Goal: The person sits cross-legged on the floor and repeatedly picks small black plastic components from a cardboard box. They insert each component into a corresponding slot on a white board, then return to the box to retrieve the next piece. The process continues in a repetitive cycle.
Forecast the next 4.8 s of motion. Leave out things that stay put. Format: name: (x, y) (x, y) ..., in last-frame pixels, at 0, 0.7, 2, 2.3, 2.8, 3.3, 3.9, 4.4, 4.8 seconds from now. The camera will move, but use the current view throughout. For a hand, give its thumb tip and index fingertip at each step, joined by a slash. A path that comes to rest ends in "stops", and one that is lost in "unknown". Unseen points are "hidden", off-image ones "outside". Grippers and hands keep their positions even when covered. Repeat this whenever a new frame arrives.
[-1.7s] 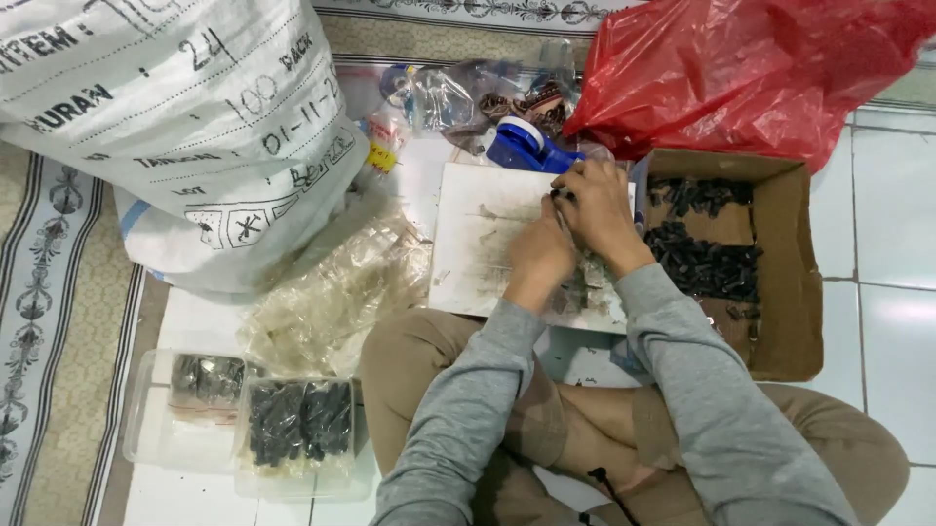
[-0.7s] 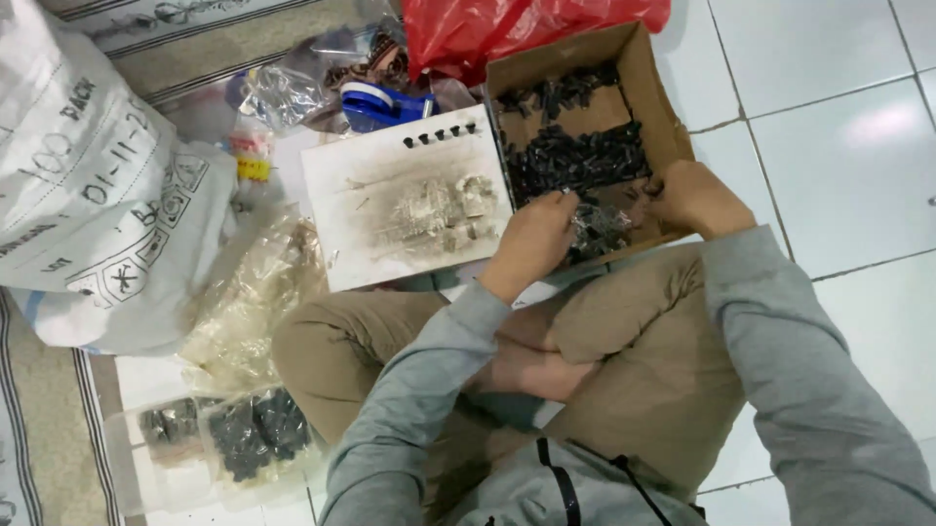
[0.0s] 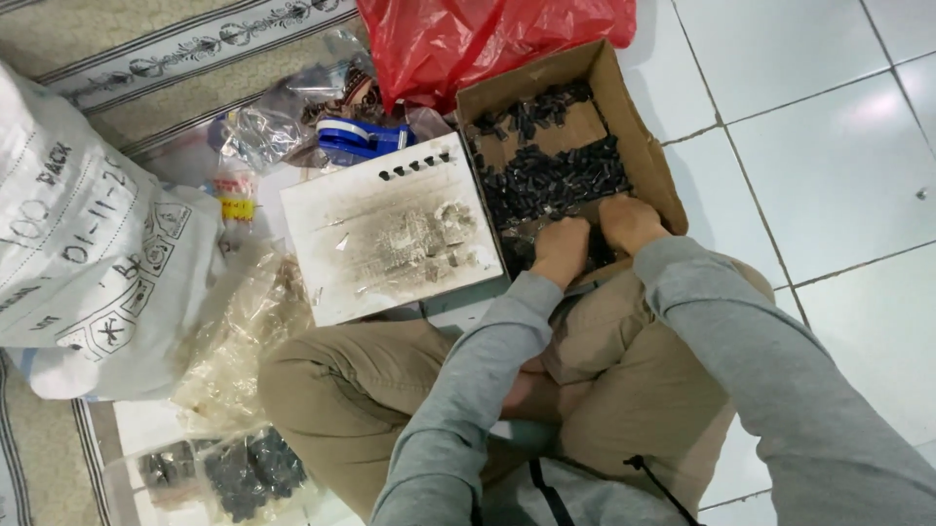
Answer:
small black plastic component: hidden hidden hidden hidden hidden hidden hidden (527, 211) (481, 225)
left hand: (570, 239)/(573, 246) (561, 233)/(564, 233) (561, 227)/(562, 222) (580, 224)/(583, 224) (569, 225)/(563, 201) (569, 214)/(560, 203) (555, 208)/(562, 200) (520, 213)/(526, 203) (470, 233)/(477, 226)
right hand: (616, 219)/(616, 229) (603, 226)/(601, 218) (632, 200)/(632, 214) (590, 223)/(598, 218) (573, 212)/(578, 206) (572, 210)/(574, 211) (582, 186)/(585, 185) (538, 213)/(533, 205) (496, 226)/(491, 228)

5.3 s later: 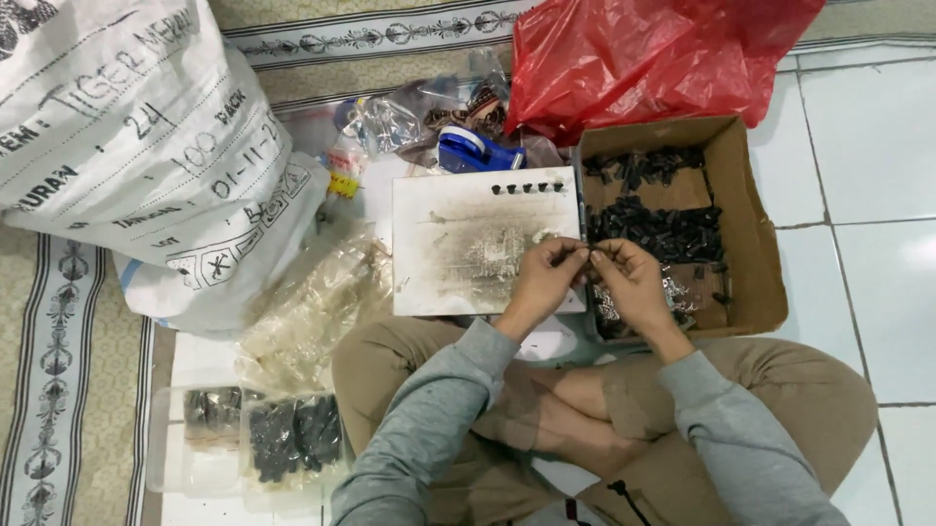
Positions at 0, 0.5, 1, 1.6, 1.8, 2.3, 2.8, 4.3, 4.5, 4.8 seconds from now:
small black plastic component: (589, 248) (594, 246) (596, 248) (595, 248) (595, 242) (585, 238) (483, 182) stops
left hand: (583, 252)/(588, 250) (581, 248)/(589, 239) (588, 250)/(589, 240) (591, 249)/(594, 239) (587, 244)/(590, 233) (568, 242)/(571, 232) (472, 235)/(444, 196) (473, 234)/(464, 227) (504, 254)/(497, 258) (543, 296)/(537, 299)
right hand: (594, 254)/(594, 249) (604, 247)/(600, 244) (609, 249)/(602, 248) (600, 251)/(595, 250) (604, 244)/(597, 239) (591, 245)/(594, 235) (476, 192)/(476, 184) (669, 258)/(673, 246) (668, 307)/(670, 292) (645, 304)/(646, 291)

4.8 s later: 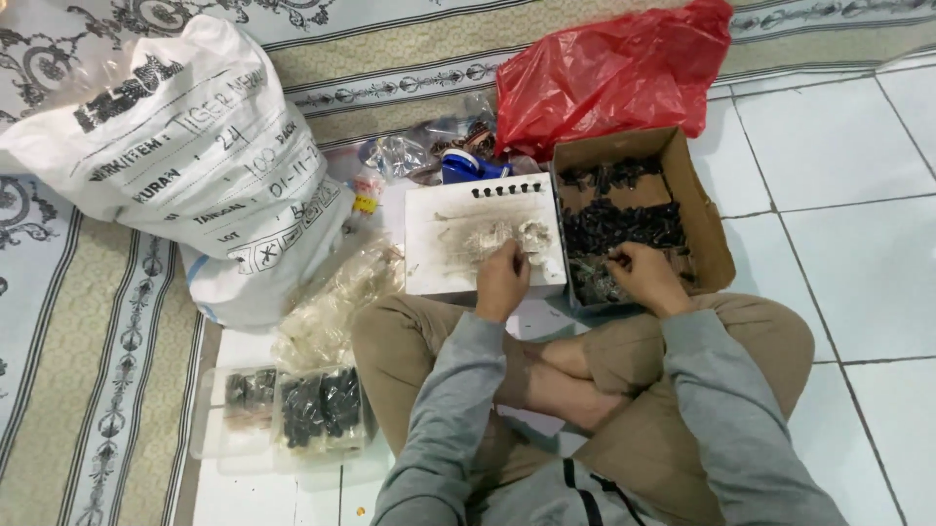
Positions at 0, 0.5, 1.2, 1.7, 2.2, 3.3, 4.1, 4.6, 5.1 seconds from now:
small black plastic component: hidden hidden hidden hidden hidden hidden hidden (584, 200) (532, 185)
left hand: (524, 259)/(519, 262) (564, 334)/(544, 348) (561, 341)/(551, 342) (599, 279)/(599, 280) (599, 282)/(596, 290) (623, 243)/(628, 232) (622, 235)/(620, 235) (579, 202)/(580, 200) (527, 188)/(531, 183)
right hand: (609, 265)/(611, 258) (608, 294)/(615, 298) (615, 302)/(618, 294) (665, 278)/(671, 283) (641, 264)/(643, 270) (626, 243)/(628, 242) (624, 234)/(631, 248) (631, 207)/(625, 210) (552, 193)/(547, 192)

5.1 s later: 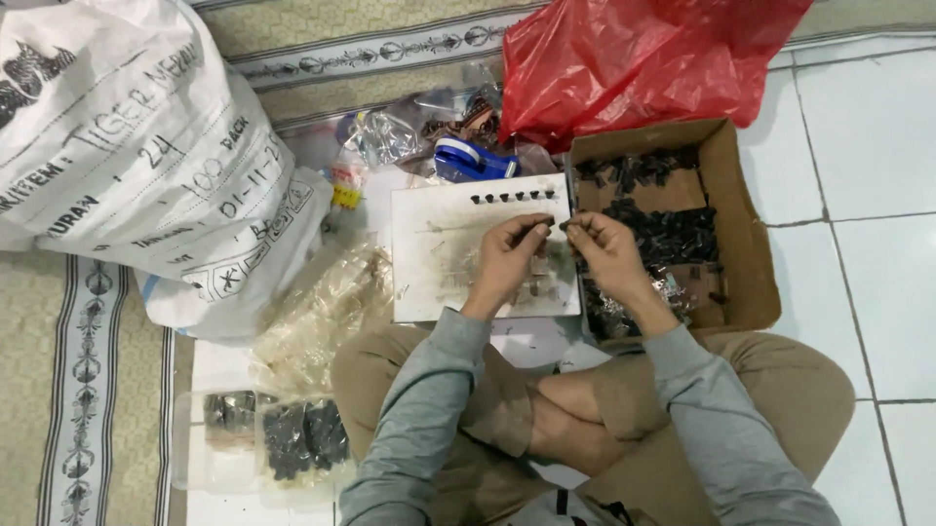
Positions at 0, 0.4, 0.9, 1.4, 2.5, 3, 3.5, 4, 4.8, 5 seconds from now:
small black plastic component: (548, 222) (554, 218) (558, 225) (562, 228) (544, 222) (457, 190) (463, 198) stops
left hand: (543, 226)/(548, 218) (548, 219)/(554, 208) (547, 223)/(552, 212) (554, 227)/(559, 216) (490, 237)/(489, 218) (440, 243)/(433, 209) (447, 240)/(438, 208) (434, 217)/(427, 212) (617, 298)/(619, 296) (617, 298)/(620, 296)
right hand: (573, 228)/(566, 225) (579, 220)/(571, 219) (572, 226)/(566, 226) (570, 228)/(563, 231) (543, 228)/(546, 221) (455, 201)/(453, 194) (460, 206)/(457, 193) (513, 190)/(512, 173) (638, 283)/(632, 282) (634, 277)/(629, 285)

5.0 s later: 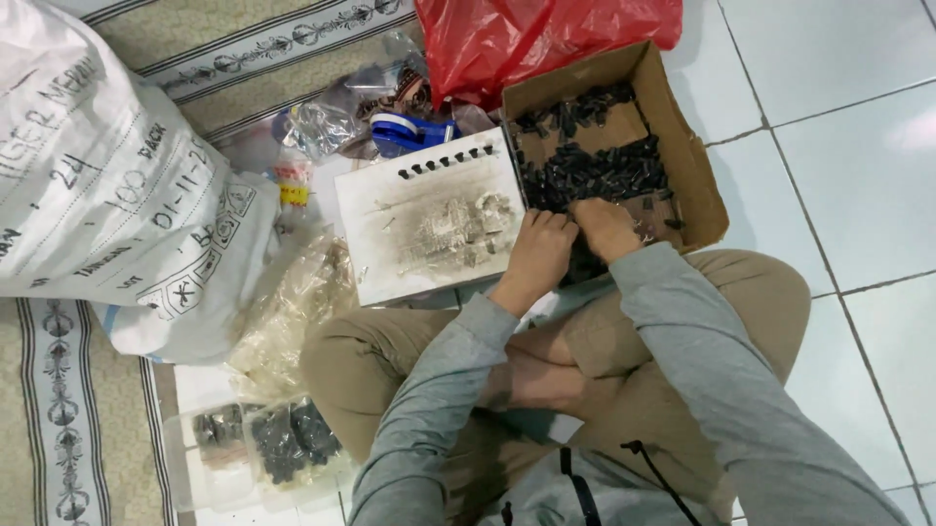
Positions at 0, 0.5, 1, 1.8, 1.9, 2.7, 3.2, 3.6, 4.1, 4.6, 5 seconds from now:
small black plastic component: hidden hidden hidden hidden hidden (550, 186) (501, 181) (443, 216) (477, 204) stops
left hand: (567, 237)/(570, 234) (563, 223)/(566, 223) (560, 216)/(559, 210) (546, 200)/(547, 197) (546, 200)/(549, 196) (545, 190)/(545, 182) (504, 182)/(504, 177) (441, 219)/(447, 214) (466, 206)/(472, 200) stops
right hand: (587, 217)/(584, 227) (592, 219)/(593, 223) (572, 204)/(568, 207) (576, 195)/(575, 180) (572, 192)/(567, 182) (563, 188)/(562, 187) (568, 185)/(568, 182) (519, 194)/(513, 193) (494, 201)/(490, 200) (490, 205)/(484, 206) (491, 203)/(485, 207)

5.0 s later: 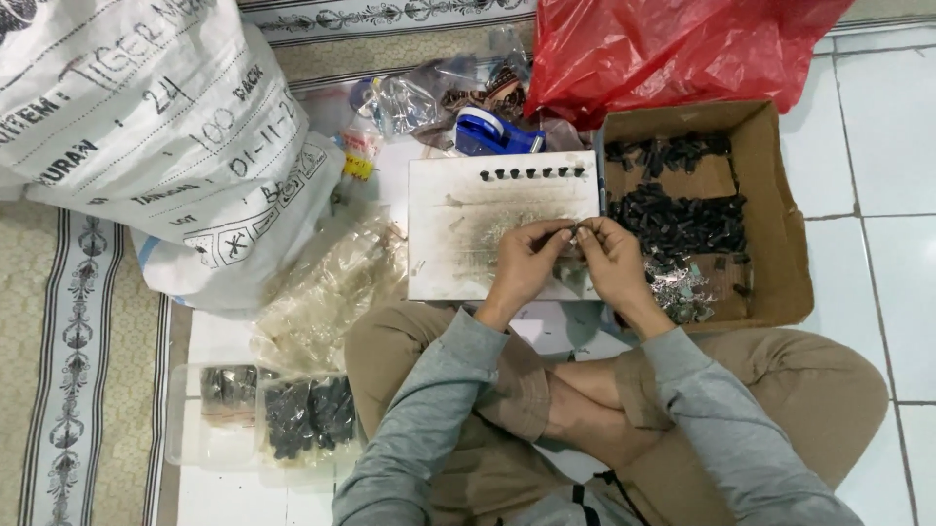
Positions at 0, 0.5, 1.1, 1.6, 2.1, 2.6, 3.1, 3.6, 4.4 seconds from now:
small black plastic component: (573, 231) (554, 213) (468, 170) stops
left hand: (569, 230)/(574, 220) (528, 229)/(519, 208) (468, 232)/(441, 188) (467, 225)/(443, 187) (475, 233)/(446, 192) (478, 245)/(455, 206) (524, 274)/(512, 248) (574, 291)/(578, 274) (660, 268)/(664, 270)
right hand: (582, 229)/(574, 231) (560, 214)/(559, 207) (466, 177)/(466, 168) (470, 181)/(467, 169) (504, 219)/(504, 210) (547, 299)/(542, 291) (551, 323)/(547, 306) (655, 284)/(654, 262) (710, 281)/(704, 280)

